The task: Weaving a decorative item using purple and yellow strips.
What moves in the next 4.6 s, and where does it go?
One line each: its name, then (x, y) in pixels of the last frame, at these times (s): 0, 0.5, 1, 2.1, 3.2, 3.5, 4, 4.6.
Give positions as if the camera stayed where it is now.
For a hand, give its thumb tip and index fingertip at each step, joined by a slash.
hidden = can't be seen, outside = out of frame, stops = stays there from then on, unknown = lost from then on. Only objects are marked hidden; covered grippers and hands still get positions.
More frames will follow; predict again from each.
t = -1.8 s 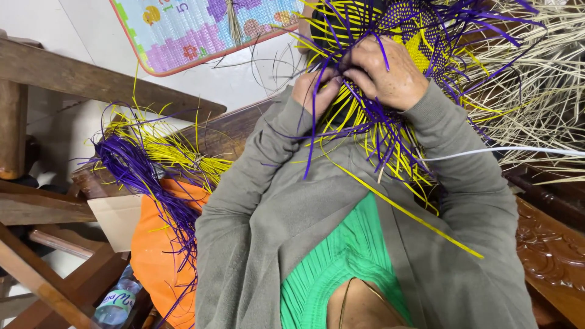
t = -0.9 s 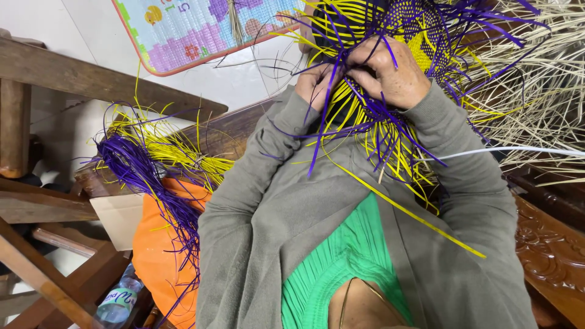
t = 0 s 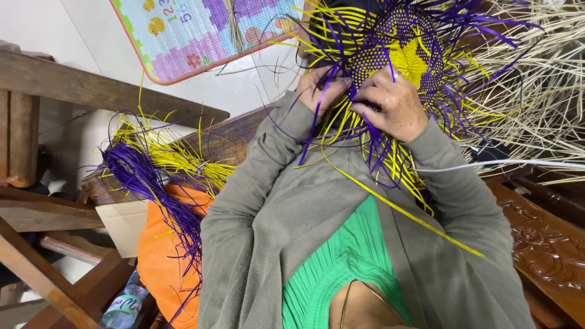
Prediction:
left hand: (345, 84)/(346, 79) (347, 82)/(342, 70) (344, 84)/(341, 71) (342, 76)/(347, 66) (331, 75)/(340, 64) (340, 83)/(345, 71) (343, 81)/(348, 74) (345, 81)/(346, 70)
right hand: (354, 109)/(359, 99) (355, 86)/(356, 70) (350, 103)/(348, 94) (338, 121)/(333, 108) (346, 79)/(351, 68) (350, 74)/(350, 66) (357, 86)/(353, 77) (354, 72)/(353, 62)

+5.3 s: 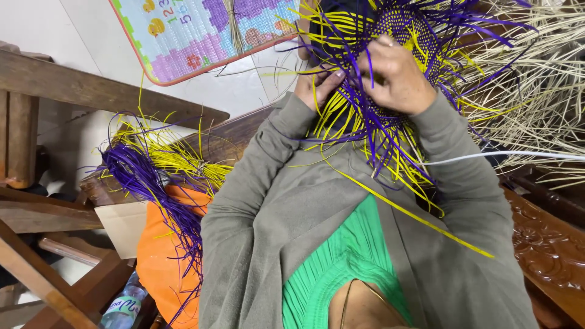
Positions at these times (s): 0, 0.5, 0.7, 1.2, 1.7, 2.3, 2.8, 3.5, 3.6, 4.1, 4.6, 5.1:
left hand: (343, 77)/(346, 71) (345, 77)/(346, 67) (337, 78)/(339, 72) (338, 83)/(341, 79) (339, 82)/(343, 80) (340, 84)/(342, 76) (337, 76)/(329, 65) (344, 80)/(346, 73) (342, 80)/(345, 71) (346, 78)/(343, 68) (344, 81)/(339, 73) (346, 79)/(344, 70)
right hand: (357, 77)/(366, 67) (363, 78)/(364, 73) (353, 81)/(357, 67) (357, 84)/(356, 71) (357, 77)/(356, 66) (345, 75)/(346, 64) (356, 73)/(347, 65) (350, 82)/(362, 69) (354, 92)/(365, 79) (354, 89)/(357, 69) (352, 86)/(355, 70) (355, 86)/(361, 77)

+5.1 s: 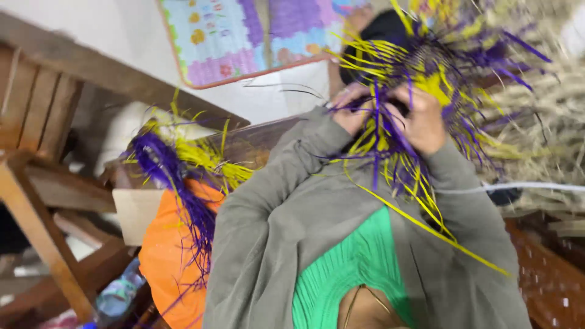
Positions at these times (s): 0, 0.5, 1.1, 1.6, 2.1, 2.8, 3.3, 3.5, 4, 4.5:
purple and yellow woven piece: (422, 88) (425, 101) (430, 106) (439, 108) (430, 111) (436, 103) (439, 99) (438, 97) (439, 92) (438, 87)
left hand: (373, 101)/(372, 93) (379, 101)/(383, 95) (395, 100)/(389, 100) (412, 99)/(411, 88) (394, 109)/(392, 96) (376, 116)/(377, 104) (384, 112)/(384, 111) (382, 111)/(383, 110) (385, 106)/(384, 105) (383, 104)/(383, 100)
right hand: (383, 107)/(388, 99) (356, 142)/(351, 133) (359, 155)/(353, 145) (350, 164)/(349, 156) (378, 169)/(378, 161) (405, 128)/(410, 118) (405, 121)/(408, 103) (398, 115)/(402, 99) (398, 101)/(402, 94) (392, 97)/(397, 88)

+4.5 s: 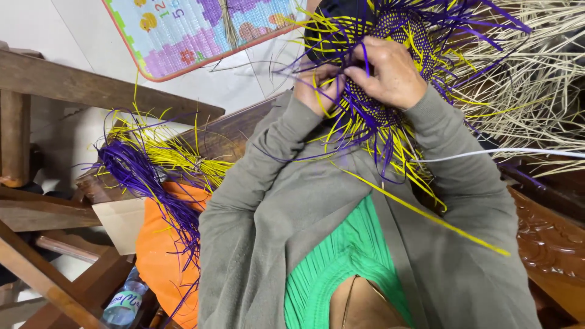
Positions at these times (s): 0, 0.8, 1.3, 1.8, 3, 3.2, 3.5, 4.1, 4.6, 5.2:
purple and yellow woven piece: (397, 57) (414, 73) (422, 77) (411, 104) (399, 59) (399, 59) (399, 58) (400, 60) stops
left hand: (344, 81)/(344, 77) (366, 90)/(367, 84) (372, 93)/(373, 79) (365, 113)/(364, 107) (352, 75)/(343, 67) (337, 75)/(332, 73) (334, 76)/(333, 75) (339, 76)/(340, 73) (338, 75)/(339, 67) (342, 81)/(344, 79)
right hand: (349, 75)/(354, 64) (375, 82)/(370, 73) (384, 86)/(389, 75) (372, 102)/(377, 97) (364, 71)/(367, 61) (351, 82)/(362, 66) (354, 81)/(361, 66) (353, 71)/(354, 60) (357, 74)/(358, 64) (357, 78)/(355, 68)

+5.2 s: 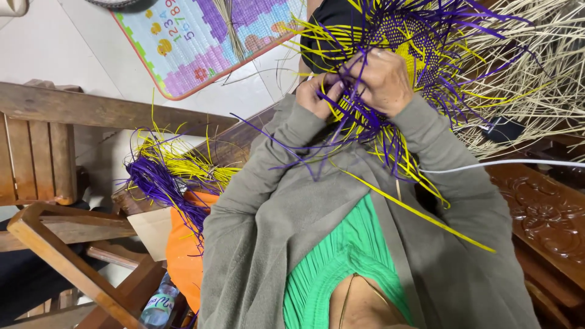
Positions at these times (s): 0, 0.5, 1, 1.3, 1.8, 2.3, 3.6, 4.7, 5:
left hand: (341, 86)/(343, 84) (339, 80)/(340, 80) (341, 79)/(343, 78) (344, 78)/(344, 85) (343, 73)/(344, 79) (346, 76)/(343, 78) (345, 73)/(340, 72) (329, 84)/(339, 78) (336, 82)/(343, 75)
right hand: (352, 82)/(348, 74) (349, 118)/(364, 77) (346, 103)/(352, 77) (345, 69)/(349, 29) (352, 132)/(351, 124) (409, 102)/(416, 96) (358, 73)/(356, 67) (369, 86)/(358, 70) (357, 90)/(354, 70)

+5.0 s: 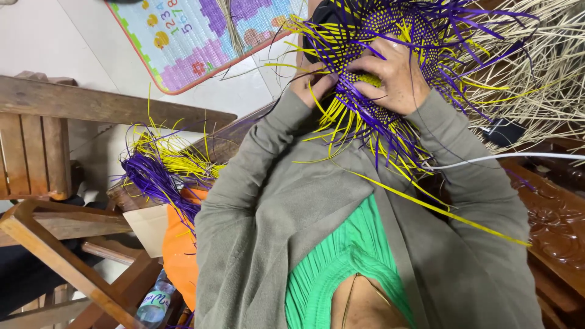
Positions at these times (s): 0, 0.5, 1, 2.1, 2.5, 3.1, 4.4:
left hand: (335, 80)/(343, 72) (337, 80)/(339, 76) (335, 77)/(338, 78) (340, 75)/(340, 64) (343, 69)/(346, 61) (338, 80)/(340, 70) (337, 76)/(338, 77)
right hand: (357, 89)/(354, 68) (343, 72)/(343, 64) (349, 86)/(348, 78) (347, 70)/(349, 60) (359, 89)/(356, 81) (351, 83)/(357, 68) (353, 83)/(350, 73)

